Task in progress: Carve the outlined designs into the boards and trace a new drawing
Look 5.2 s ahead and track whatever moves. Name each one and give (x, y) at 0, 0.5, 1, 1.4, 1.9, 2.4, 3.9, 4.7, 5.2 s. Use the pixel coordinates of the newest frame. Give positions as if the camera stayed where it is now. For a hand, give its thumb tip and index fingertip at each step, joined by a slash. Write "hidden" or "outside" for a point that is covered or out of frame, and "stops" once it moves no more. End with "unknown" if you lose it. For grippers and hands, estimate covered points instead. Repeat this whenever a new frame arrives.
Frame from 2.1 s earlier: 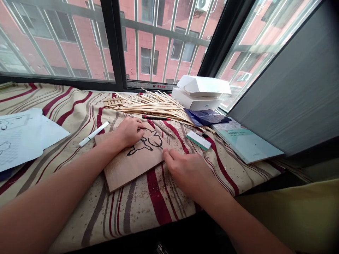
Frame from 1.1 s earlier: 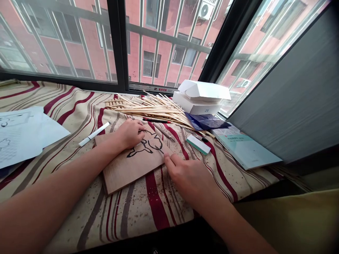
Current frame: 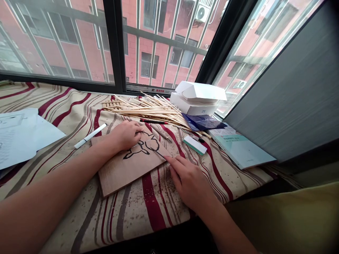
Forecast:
thin dark-handled carving tool: (165, 158) (164, 158) (163, 154) (160, 156) (160, 154) (162, 151) (163, 148) stops
left hand: (140, 133)/(144, 132) (142, 133)/(144, 131) (137, 134)/(135, 133) (143, 134)/(145, 130) stops
right hand: (172, 166)/(163, 155) (173, 168)/(162, 154) (168, 164)/(160, 152) (167, 166)/(158, 153) (167, 165)/(158, 154) (170, 160)/(160, 151) (173, 156)/(161, 154) stops

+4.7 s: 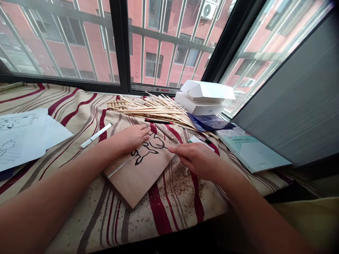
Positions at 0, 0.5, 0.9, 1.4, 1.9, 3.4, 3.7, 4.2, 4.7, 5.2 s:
wooden board with black animal outline: (137, 163) (136, 163) (137, 164) (138, 164) (138, 163) (138, 170) stops
thin dark-handled carving tool: (171, 150) (170, 149) (169, 154) (164, 158) (164, 158) stops
left hand: (150, 136)/(150, 130) (149, 136)/(150, 129) (149, 136)/(150, 129) (150, 136)/(150, 129) (150, 137)/(150, 130) (139, 141)/(139, 144) stops
right hand: (180, 157)/(167, 152) (180, 157)/(167, 152) (178, 164)/(166, 154) (173, 171)/(163, 156) (171, 171)/(162, 157) (170, 171)/(160, 158) (169, 170)/(160, 158) stops

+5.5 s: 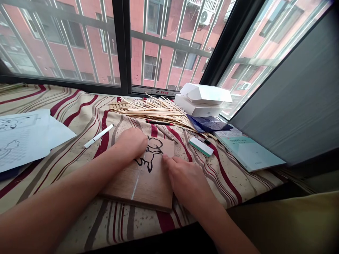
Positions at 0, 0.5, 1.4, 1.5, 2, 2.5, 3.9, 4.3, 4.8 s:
thin dark-handled carving tool: (164, 156) (168, 154) (176, 152) (174, 151) (174, 151) (175, 151) (171, 156) (169, 156) (166, 156)
right hand: (171, 167)/(162, 157) (176, 163)/(166, 156) (184, 155)/(171, 153) (184, 156)/(171, 153) (183, 156)/(170, 153) (183, 154)/(170, 152) (179, 164)/(168, 158) (176, 164)/(166, 159) (174, 164)/(164, 158)

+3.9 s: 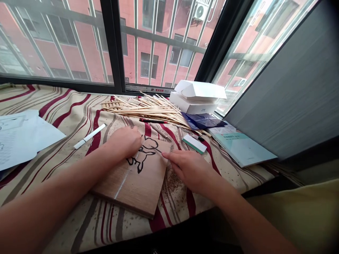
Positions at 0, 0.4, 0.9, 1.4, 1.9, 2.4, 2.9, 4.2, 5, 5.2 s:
thin dark-handled carving tool: (163, 154) (161, 154) (158, 154) (157, 153) (155, 151) (156, 150) (162, 149) (169, 142) stops
right hand: (171, 162)/(161, 156) (168, 162)/(159, 157) (166, 162)/(157, 156) (165, 163)/(156, 155) (164, 163)/(155, 154) (165, 161)/(157, 154) (168, 157)/(159, 153) (172, 143)/(162, 144) stops

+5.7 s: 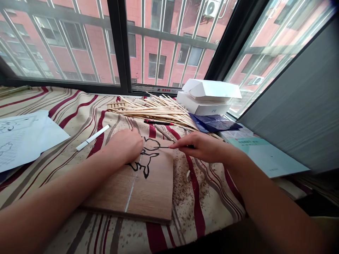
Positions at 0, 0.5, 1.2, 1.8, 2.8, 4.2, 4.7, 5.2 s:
thin dark-handled carving tool: (176, 147) (174, 150) (196, 133) hidden hidden (175, 128) (175, 142) (175, 141)
green and white rectangular block: (203, 149) (203, 149) (203, 149) (192, 140) (171, 139) (204, 153) stops
left hand: (136, 143)/(134, 147) (136, 143)/(134, 147) (131, 142)/(132, 147) (126, 135)/(126, 140) (124, 137)/(127, 141) (133, 136)/(131, 140) (139, 135)/(141, 132) (140, 133)/(145, 130)
right hand: (178, 150)/(165, 150) (177, 152)/(165, 150) (195, 140)/(191, 127) (189, 147)/(179, 134) (174, 145)/(163, 141) (181, 132)/(168, 131) (180, 144)/(171, 144) (176, 144)/(170, 145)

